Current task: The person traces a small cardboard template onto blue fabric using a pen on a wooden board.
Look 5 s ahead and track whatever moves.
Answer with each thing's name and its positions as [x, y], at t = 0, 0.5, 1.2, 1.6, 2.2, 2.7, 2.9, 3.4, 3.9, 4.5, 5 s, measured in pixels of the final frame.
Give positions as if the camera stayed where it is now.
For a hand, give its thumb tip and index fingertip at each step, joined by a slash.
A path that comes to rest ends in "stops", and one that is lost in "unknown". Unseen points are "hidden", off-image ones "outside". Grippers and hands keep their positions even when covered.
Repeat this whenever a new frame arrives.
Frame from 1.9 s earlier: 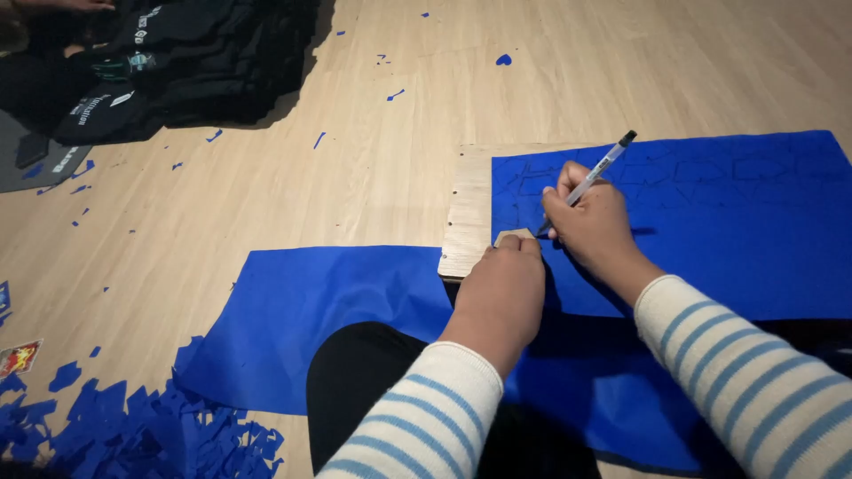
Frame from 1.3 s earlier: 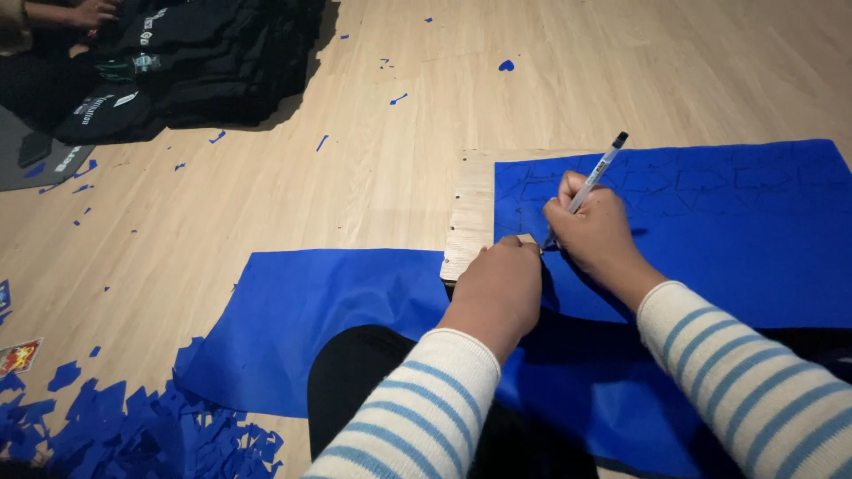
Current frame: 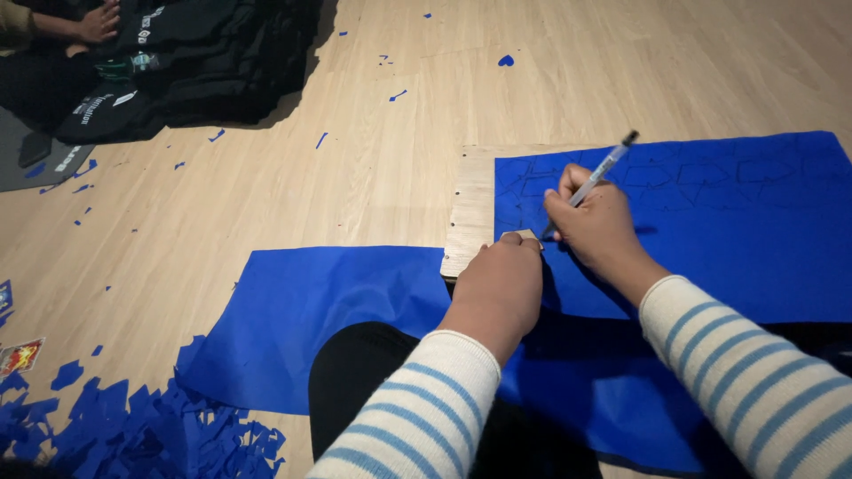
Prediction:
clear pen with black cap end: [588, 185] [589, 185] [587, 184] [584, 184] [609, 176] [571, 172] stops
right hand: [547, 195]/[560, 213] [542, 192]/[558, 208] [547, 197]/[561, 214] [549, 195]/[565, 211] [552, 167]/[571, 190] [527, 179]/[543, 194] [526, 185]/[541, 201] [533, 183]/[547, 200] [534, 183]/[549, 197] [535, 183]/[554, 197] [526, 184]/[545, 199]

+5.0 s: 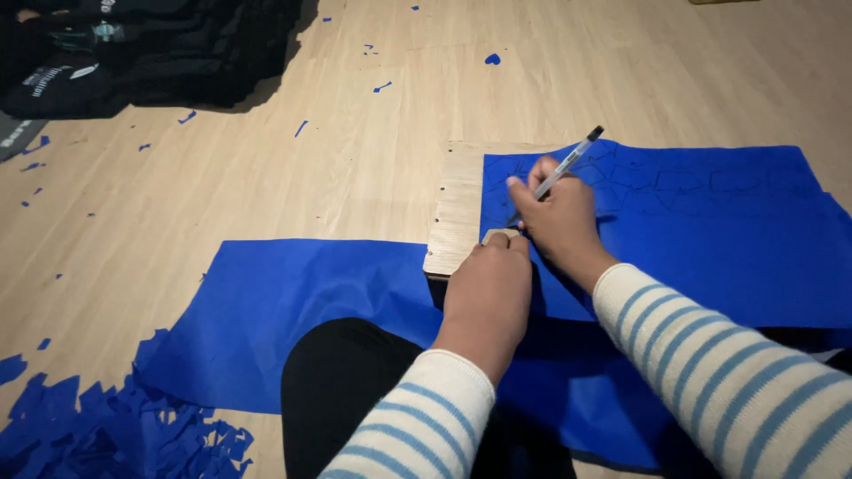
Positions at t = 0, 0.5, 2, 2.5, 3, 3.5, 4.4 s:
clear pen with black cap end: [555, 176] [554, 176] [545, 184] [546, 184] [537, 164] [530, 185] [536, 180]
left hand: [503, 275]/[512, 251] [503, 278]/[514, 250] [503, 276]/[515, 243] [502, 280]/[514, 247] [503, 278]/[515, 249] [497, 289]/[514, 249] [497, 297]/[514, 252]
right hand: [511, 182]/[529, 198] [512, 183]/[527, 199] [491, 194]/[513, 202] [495, 194]/[515, 203] [492, 177]/[509, 189] [483, 197]/[502, 207] [493, 191]/[509, 204]

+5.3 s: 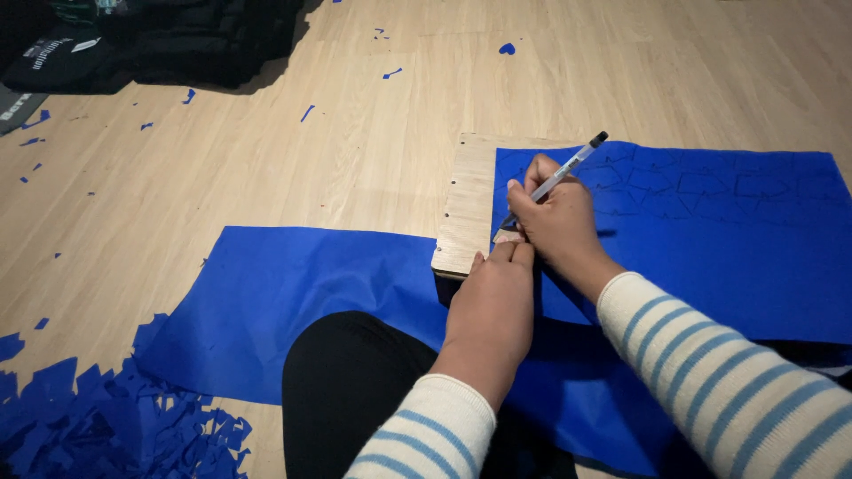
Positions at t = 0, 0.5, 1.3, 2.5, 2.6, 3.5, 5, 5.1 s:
clear pen with black cap end: [554, 180] [549, 184] [555, 179] [587, 201] [586, 200] [594, 197] [578, 204] [584, 200]
left hand: [507, 298]/[528, 252] [507, 298]/[527, 251] [505, 302]/[525, 254] [500, 296]/[511, 237] [498, 294]/[511, 239] [502, 286]/[515, 253] [499, 288]/[499, 224] [500, 286]/[505, 223]
right hand: [511, 186]/[527, 202] [500, 193]/[518, 207] [515, 186]/[525, 202] [539, 203]/[554, 223] [537, 203]/[552, 225] [554, 202]/[570, 223] [522, 210]/[544, 229] [539, 205]/[555, 223]

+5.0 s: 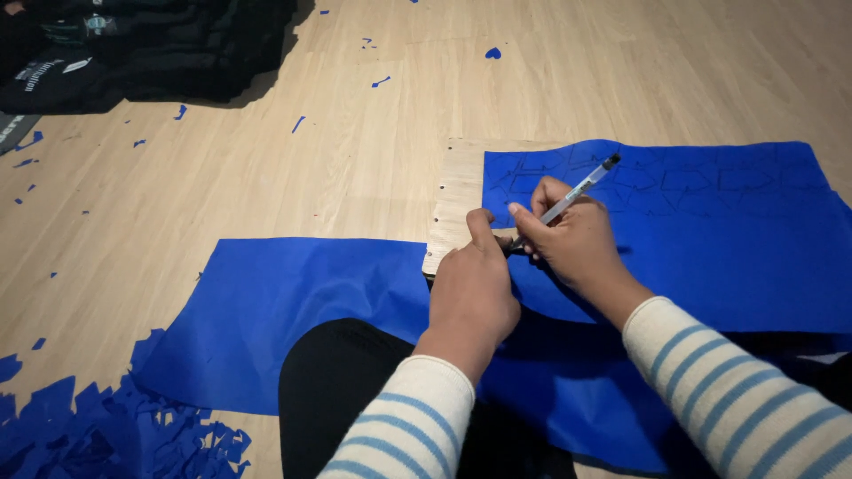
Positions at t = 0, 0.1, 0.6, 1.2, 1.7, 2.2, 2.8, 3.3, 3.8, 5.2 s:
clear pen with black cap end: [563, 204] [570, 199] [577, 194] [574, 192] [568, 197] [578, 191] [560, 198] stops
left hand: [488, 290]/[487, 226] [490, 288]/[492, 225] [488, 290]/[494, 229] [491, 296]/[501, 235] [462, 311]/[495, 241] [456, 308]/[496, 246] [460, 296]/[493, 248] stops
right hand: [509, 211]/[532, 229] [527, 206]/[542, 222] [539, 203]/[553, 220] [547, 179]/[534, 212] [543, 187]/[530, 225] [554, 179]/[540, 216] [509, 208]/[526, 220] [517, 211]/[529, 224] [514, 210]/[525, 225] [510, 208]/[521, 225]

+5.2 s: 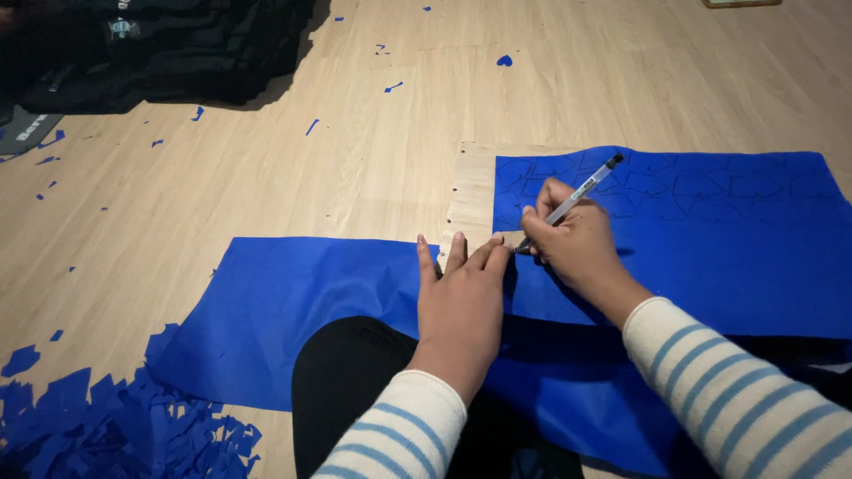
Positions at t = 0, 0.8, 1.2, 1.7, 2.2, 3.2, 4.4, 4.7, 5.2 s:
left hand: [478, 297]/[506, 251] [477, 300]/[508, 251] [477, 298]/[508, 251] [475, 258]/[488, 230] [478, 251]/[490, 215] [479, 259]/[491, 236] [483, 256]/[492, 241] [482, 257]/[490, 236] [477, 251]/[484, 224]
right hand: [523, 210]/[533, 227] [527, 212]/[540, 227] [528, 211]/[540, 225] [533, 202]/[546, 218] [510, 201]/[533, 211] [516, 213]/[526, 222] [501, 216]/[517, 226] [511, 213]/[526, 222] [504, 214]/[522, 224]

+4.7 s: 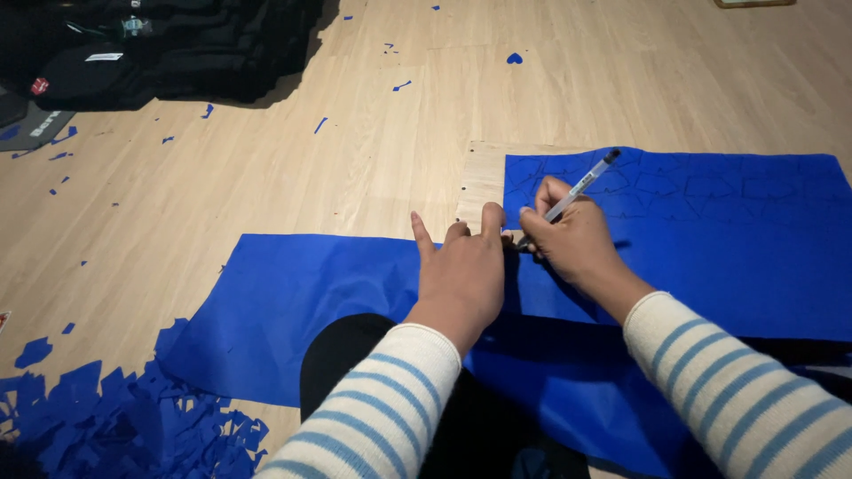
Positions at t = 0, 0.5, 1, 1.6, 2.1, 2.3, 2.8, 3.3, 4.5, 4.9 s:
clear pen with black cap end: [568, 198] [567, 200] [568, 201] [562, 204] [561, 205] [566, 202] [571, 196] [669, 191] [690, 197] [709, 199]
small cardboard template: [515, 238] [512, 238] [510, 239] [507, 237] [508, 238] [515, 241] [521, 240] [529, 240] [602, 252] [595, 244]
left hand: [492, 256]/[501, 236] [487, 250]/[494, 223] [479, 257]/[491, 223] [481, 245]/[489, 219] [490, 235]/[491, 214] [479, 244]/[491, 214] [478, 245]/[492, 220] [488, 294]/[522, 246] [597, 304]/[607, 257] [573, 327]/[596, 252]
right hand: [521, 212]/[536, 222] [514, 214]/[532, 223] [503, 216]/[526, 223] [498, 217]/[523, 225] [500, 219]/[523, 226] [509, 217]/[532, 226] [521, 208]/[537, 220] [606, 181]/[625, 201] [633, 178]/[654, 204] [660, 167]/[672, 187]

